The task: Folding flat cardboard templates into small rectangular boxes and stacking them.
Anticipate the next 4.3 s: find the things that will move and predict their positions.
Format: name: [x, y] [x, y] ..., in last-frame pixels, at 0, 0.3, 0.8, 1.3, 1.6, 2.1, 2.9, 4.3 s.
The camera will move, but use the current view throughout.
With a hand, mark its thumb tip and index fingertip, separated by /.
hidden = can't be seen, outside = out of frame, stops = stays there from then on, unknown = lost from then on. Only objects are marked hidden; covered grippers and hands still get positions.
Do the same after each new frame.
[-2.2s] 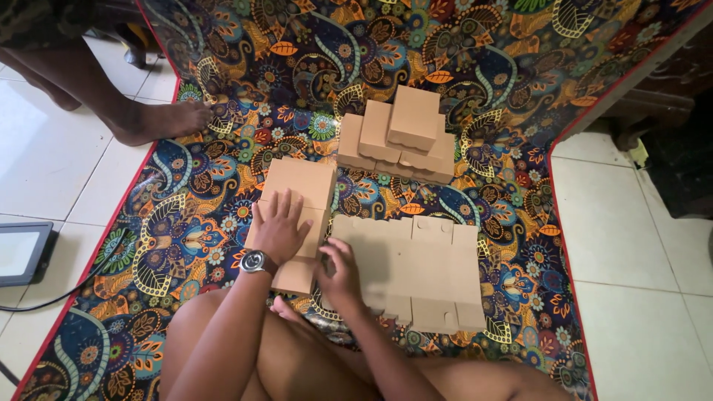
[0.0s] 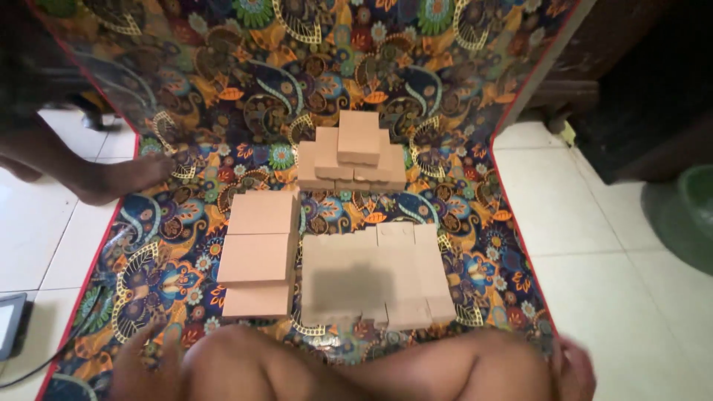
flat brown cardboard box template: [375, 275] [375, 275] [375, 275] [367, 277] [364, 276] [370, 272] [388, 263] [367, 259]
left hand: [202, 319]/[180, 307] [341, 307]/[339, 285] [334, 319]/[333, 285] [331, 294]/[323, 293] [333, 296]/[332, 291] [362, 285]/[363, 276] [364, 326]/[362, 303] [336, 300]/[334, 289]
right hand: [549, 337]/[559, 331] [401, 309]/[395, 283] [395, 321]/[388, 300] [393, 299]/[397, 300] [390, 305]/[393, 303] [400, 277]/[400, 282] [431, 262]/[432, 267] [375, 306]/[383, 280]

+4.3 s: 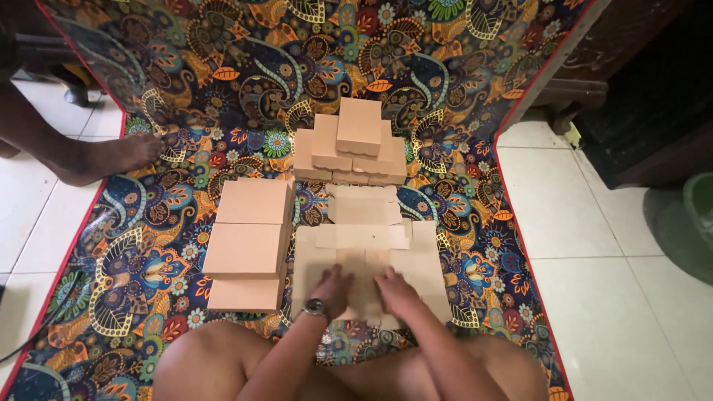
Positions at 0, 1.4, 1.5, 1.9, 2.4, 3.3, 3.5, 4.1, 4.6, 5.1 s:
flat brown cardboard box template: [365, 256] [367, 261] [367, 261] [366, 268] [369, 269] [359, 279] [359, 278] [357, 280] [355, 285] [356, 287]
left hand: [332, 297]/[330, 285] [340, 277]/[336, 281] [340, 276]/[336, 280] [346, 287]/[330, 259] [345, 274]/[337, 271] [339, 247]/[330, 242] [346, 256]/[347, 253] [340, 243]/[325, 217] [334, 231]/[345, 227] [334, 229]/[337, 230]
right hand: [374, 305]/[382, 278] [386, 277]/[390, 275] [384, 280]/[390, 277] [379, 286]/[394, 254] [387, 275]/[391, 274] [385, 256]/[394, 245] [394, 242]/[392, 243] [388, 244]/[403, 229] [400, 235]/[397, 226] [393, 234]/[393, 239]

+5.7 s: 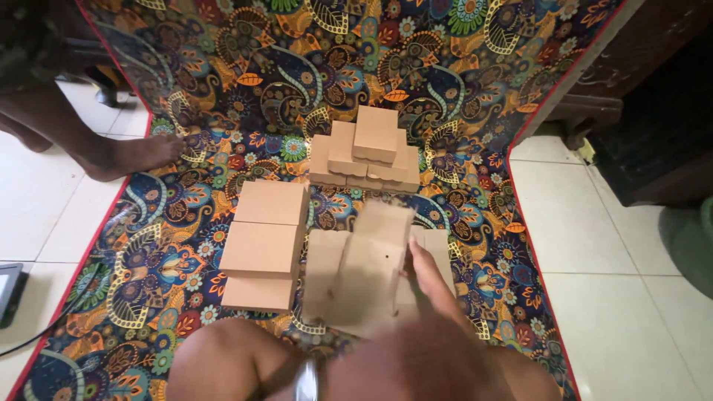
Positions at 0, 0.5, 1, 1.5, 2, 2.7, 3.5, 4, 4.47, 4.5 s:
flat brown cardboard box template: [370, 268] [356, 269] [369, 271] [378, 264] [379, 258] [377, 252] [369, 247] [375, 258] [375, 249] [377, 250]
right hand: [411, 238]/[405, 251] [393, 265]/[396, 243] [407, 255]/[407, 238] [384, 312]/[384, 305] [399, 301]/[391, 287] [392, 291]/[381, 278] [388, 297]/[382, 273] [399, 298]/[391, 291] [403, 273]/[403, 272] [402, 272]/[401, 267]

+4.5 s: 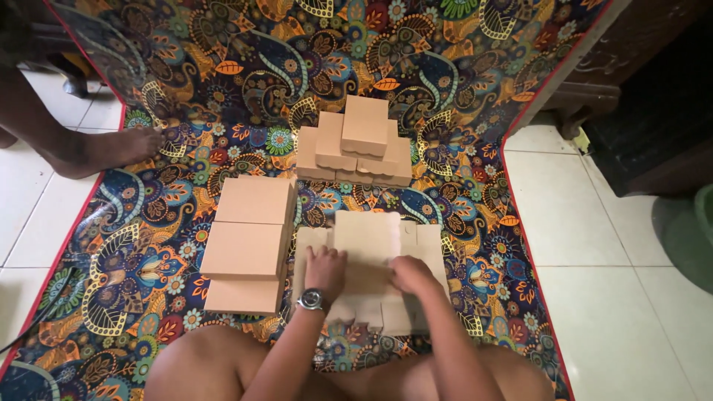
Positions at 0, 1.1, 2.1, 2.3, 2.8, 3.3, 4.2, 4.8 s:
flat brown cardboard box template: [365, 257] [364, 263] [368, 278] [369, 285] [367, 289] [361, 282] [359, 290] [363, 294]
left hand: [337, 267]/[342, 258] [354, 254]/[337, 256] [340, 238]/[335, 239] [334, 246]/[339, 241] [338, 255]/[338, 251] [338, 256]/[336, 251] [331, 263]/[325, 252] [325, 252]/[326, 249]
right hand: [392, 279]/[390, 274] [389, 303]/[393, 293] [412, 234]/[414, 222] [417, 241]/[406, 240] [401, 255]/[403, 244] [385, 261]/[381, 258] [380, 280]/[365, 266] [378, 295]/[360, 271]

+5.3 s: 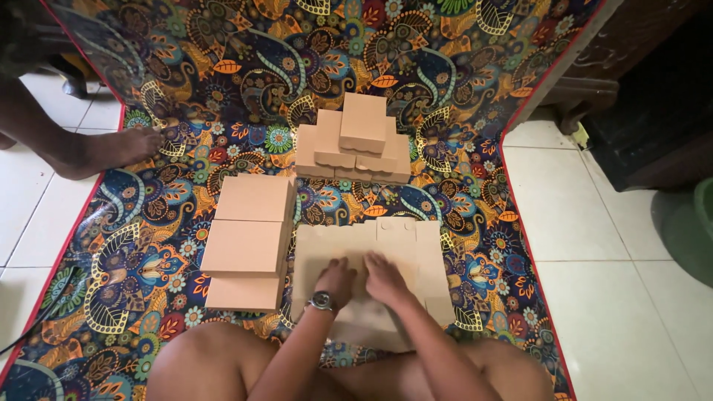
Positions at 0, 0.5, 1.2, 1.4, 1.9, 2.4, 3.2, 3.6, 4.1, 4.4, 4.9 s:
flat brown cardboard box template: [365, 297] [368, 298] [363, 282] [366, 283] [364, 294] [375, 276] [379, 249] stops
left hand: [346, 288]/[351, 276] [349, 287]/[349, 275] [353, 298]/[356, 289] [363, 315]/[358, 289] [354, 304]/[352, 305] [331, 265]/[325, 251] [338, 273]/[329, 260] [351, 281]/[341, 264] [349, 283]/[341, 268] [353, 285]/[342, 271] [349, 281]/[341, 264]
right hand: [375, 280]/[366, 265] [407, 284]/[406, 284] [416, 245]/[412, 240] [355, 266]/[354, 258] [404, 273]/[417, 276] [420, 253]/[422, 248] [363, 285]/[366, 291] [363, 284]/[359, 285] [366, 285]/[360, 283] [366, 279]/[360, 276] [360, 284]/[360, 272]

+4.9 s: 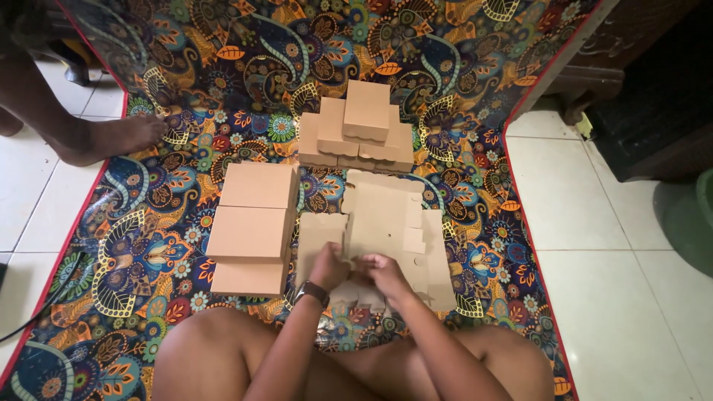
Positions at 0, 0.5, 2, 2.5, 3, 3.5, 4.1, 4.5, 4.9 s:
flat brown cardboard box template: [380, 239] [381, 239] [381, 239] [380, 240] [361, 228] [359, 222] [355, 226] stops
left hand: [349, 267]/[341, 251] [350, 271]/[343, 253] [355, 265]/[349, 264] [356, 268]/[345, 261] [351, 256]/[338, 231] [364, 258]/[359, 247] [367, 262]/[371, 251] [368, 265]/[378, 254] [341, 238]/[333, 222]
right hand: [360, 270]/[360, 258] [358, 270]/[357, 260] [372, 277]/[357, 258] [369, 265]/[362, 262] [396, 262]/[398, 254] [384, 252]/[389, 249] [374, 256]/[380, 248] [371, 261]/[376, 250] [388, 251]/[393, 236]

